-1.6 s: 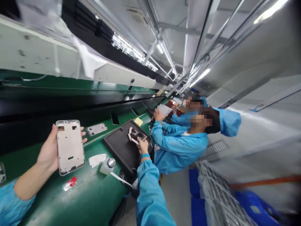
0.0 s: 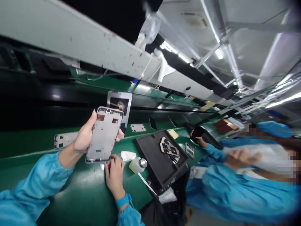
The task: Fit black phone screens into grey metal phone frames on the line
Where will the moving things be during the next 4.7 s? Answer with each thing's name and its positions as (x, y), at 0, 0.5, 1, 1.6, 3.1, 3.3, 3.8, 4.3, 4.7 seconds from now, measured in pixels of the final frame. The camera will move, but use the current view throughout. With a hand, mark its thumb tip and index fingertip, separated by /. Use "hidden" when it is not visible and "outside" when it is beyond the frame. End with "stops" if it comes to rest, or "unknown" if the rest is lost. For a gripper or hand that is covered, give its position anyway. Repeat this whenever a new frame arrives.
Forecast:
grey metal phone frame: (104, 135) (114, 164) (117, 168) (115, 144) (117, 152) (112, 146) (118, 177) (121, 180) (113, 152)
black phone screen: (119, 110) (139, 137) (137, 151) (135, 167) (118, 149) (114, 144) (119, 178) (121, 180) (113, 152)
left hand: (97, 106)/(122, 121) (111, 132)/(139, 143) (113, 130)/(140, 137) (107, 120)/(119, 109) (129, 140)/(129, 126) (122, 126)/(127, 122) (131, 153)/(137, 157) (138, 145)/(139, 151) (113, 117)/(120, 123)
right hand: (107, 161)/(106, 165) (143, 158)/(127, 152) unknown

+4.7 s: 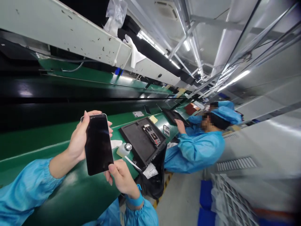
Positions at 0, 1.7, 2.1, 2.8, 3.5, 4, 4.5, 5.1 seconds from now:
grey metal phone frame: (98, 144) hidden hidden (142, 112) stops
black phone screen: (98, 144) hidden hidden (142, 112) stops
grey metal phone frame: (138, 114) (138, 114) (142, 112) (131, 100) (100, 159) (113, 150) (112, 157) (85, 139)
black phone screen: hidden (154, 132) (157, 134) (166, 138) (127, 132) (124, 137) (122, 139) (102, 109)
right hand: (110, 164)/(107, 185) (154, 136)/(159, 136) (158, 136)/(162, 138) (173, 137)/(171, 142) (133, 130)/(134, 127) (138, 133)/(133, 134) (141, 136)/(136, 135) (95, 152)/(97, 155)

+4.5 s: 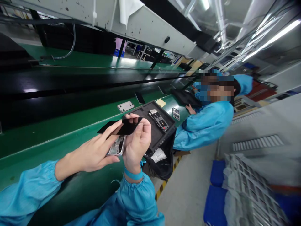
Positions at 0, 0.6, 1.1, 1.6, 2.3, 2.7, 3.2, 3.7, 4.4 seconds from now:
grey metal phone frame: (116, 146) (80, 129) (82, 157) (84, 144) (78, 135) (92, 137) (89, 131) (99, 157) (99, 152)
black phone screen: (120, 127) (93, 95) (113, 118) (131, 140) (109, 146) (101, 137) (91, 129) (99, 156) (99, 151)
left hand: (119, 161)/(124, 126) (59, 95)/(93, 98) (64, 115)/(108, 114) (58, 108)/(92, 100) (58, 113)/(73, 101) (92, 121)/(92, 111) (84, 107)/(92, 101) (98, 122)/(115, 130) (101, 116)/(108, 121)
right hand: (141, 122)/(136, 121) (98, 142)/(100, 144) (119, 135)/(100, 140) (126, 163)/(120, 135) (108, 174)/(107, 139) (93, 162)/(102, 126) (79, 150)/(90, 125) (121, 129)/(113, 149) (117, 132)/(109, 147)

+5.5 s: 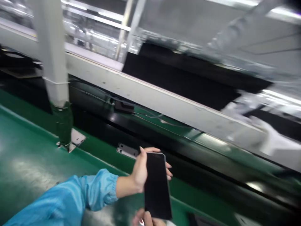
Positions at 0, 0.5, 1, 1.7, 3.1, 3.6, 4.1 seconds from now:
grey metal phone frame: (157, 186) (199, 182) (222, 194) (243, 204) stops
black phone screen: (157, 186) (199, 182) (222, 194) (243, 204) stops
grey metal phone frame: (239, 212) (239, 212) (239, 212) (256, 222) (148, 211) (150, 197) (151, 185)
black phone screen: hidden hidden outside outside hidden hidden (163, 165)
left hand: (141, 143)/(158, 152) (202, 154)/(210, 167) (266, 202)/(258, 195) outside (162, 188)/(189, 220) unknown

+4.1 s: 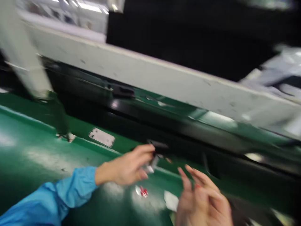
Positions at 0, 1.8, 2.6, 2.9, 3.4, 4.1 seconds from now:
grey metal phone frame: (151, 163) (131, 184) (135, 164) (142, 178) (137, 177) (131, 174)
black phone screen: (159, 149) (200, 222) (152, 201) (156, 186) (144, 181) (141, 182)
left hand: (151, 189)/(161, 164) (135, 148)/(160, 155) (136, 149)/(146, 138) (149, 180)/(154, 157) (149, 176)/(155, 155) (151, 176)/(156, 159)
right hand: (202, 187)/(200, 194) outside/(175, 198) outside/(154, 195) (145, 218)/(157, 176) (133, 215)/(146, 173) (127, 205)/(143, 167)

